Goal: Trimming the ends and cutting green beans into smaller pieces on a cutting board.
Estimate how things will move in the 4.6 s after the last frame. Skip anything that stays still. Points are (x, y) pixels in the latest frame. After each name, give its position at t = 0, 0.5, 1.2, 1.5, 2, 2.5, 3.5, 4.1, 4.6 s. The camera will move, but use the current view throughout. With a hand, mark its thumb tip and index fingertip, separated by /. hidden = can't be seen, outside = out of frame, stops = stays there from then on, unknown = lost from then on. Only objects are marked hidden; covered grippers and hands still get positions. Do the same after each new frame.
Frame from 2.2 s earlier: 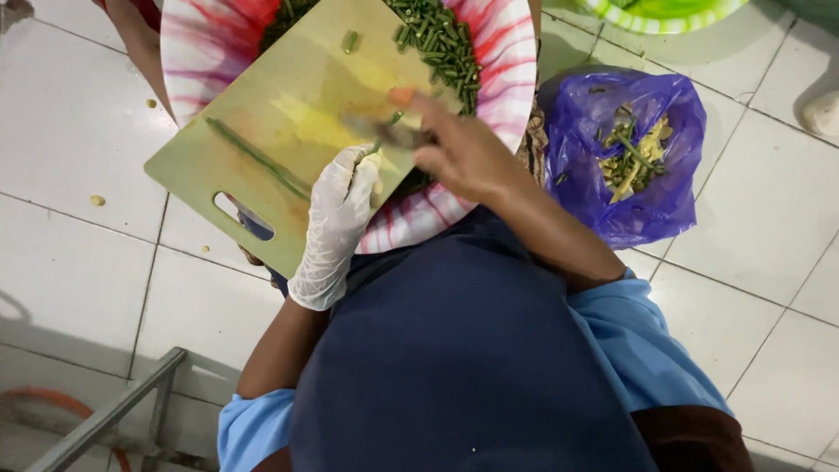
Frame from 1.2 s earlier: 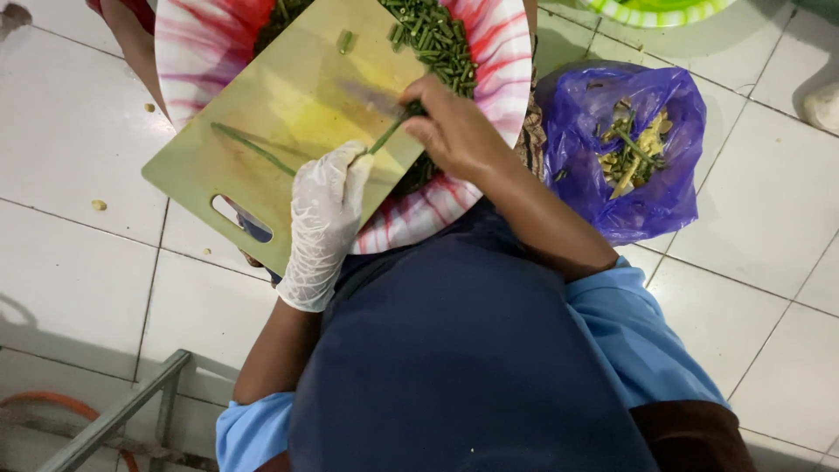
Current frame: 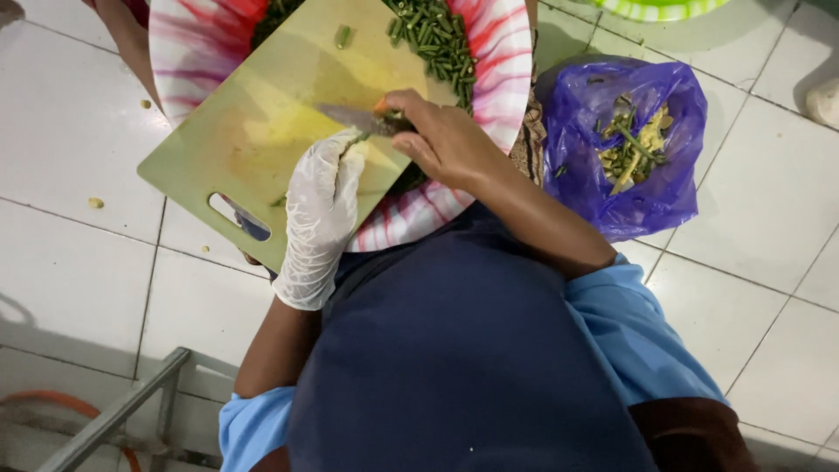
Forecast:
knife with pink handle: (376, 123) (380, 114) (410, 72) (375, 115) (376, 121) (372, 125) (373, 129) (364, 142) (482, 70)
single long green bean: (343, 149) (358, 146) (364, 134) (366, 144) (363, 146) (364, 147) (364, 148) (361, 150) hidden
left hand: (355, 156)/(354, 135) (361, 162)/(357, 141) (353, 168)/(352, 158) (361, 166)/(360, 150) (360, 165)/(357, 147) (356, 166)/(355, 151) (360, 159)/(359, 153) (369, 158)/(366, 145) (303, 134)/(260, 101)
right hand: (398, 136)/(384, 106) (400, 129)/(386, 106) (426, 99)/(416, 81) (393, 131)/(382, 100) (397, 136)/(386, 107) (391, 139)/(387, 111) (389, 146)/(379, 115) (377, 153)/(369, 130) (484, 13)/(454, 55)

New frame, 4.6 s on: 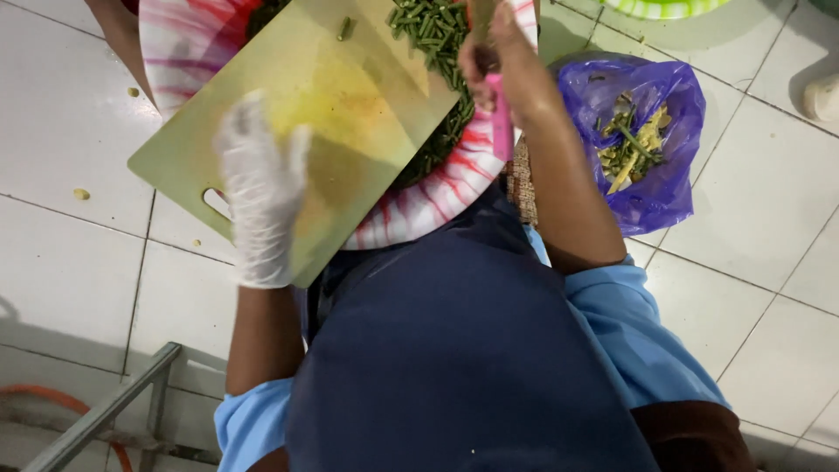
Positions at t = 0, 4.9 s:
knife with pink handle: (490, 68) (408, 28)

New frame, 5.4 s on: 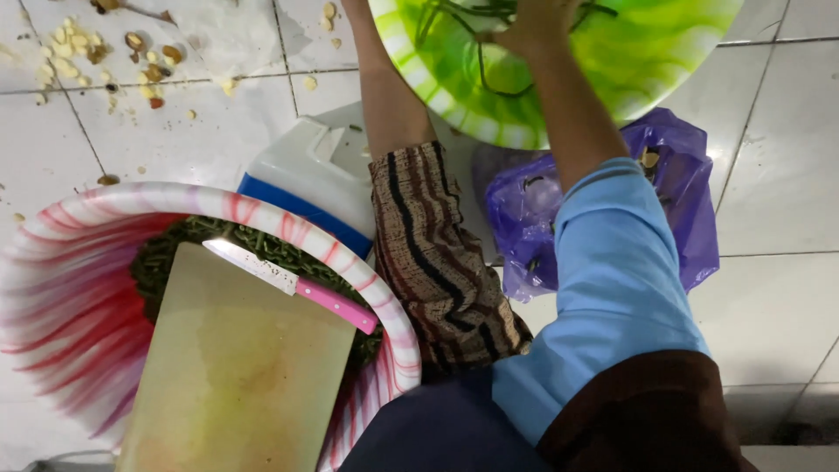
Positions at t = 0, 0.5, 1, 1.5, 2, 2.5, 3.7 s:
pale green cutting board: hidden (238, 379) (228, 428) outside outside stops
bunch of long green beans: (492, 24) (507, 33) (501, 127) outside (257, 426) (245, 465) (237, 398)
right hand: (469, 52)/outside (505, 44)/(513, 27) (493, 136)/(497, 113) outside/(230, 458) (263, 452)/(259, 399) outside/(255, 441) (130, 389)/(125, 350)

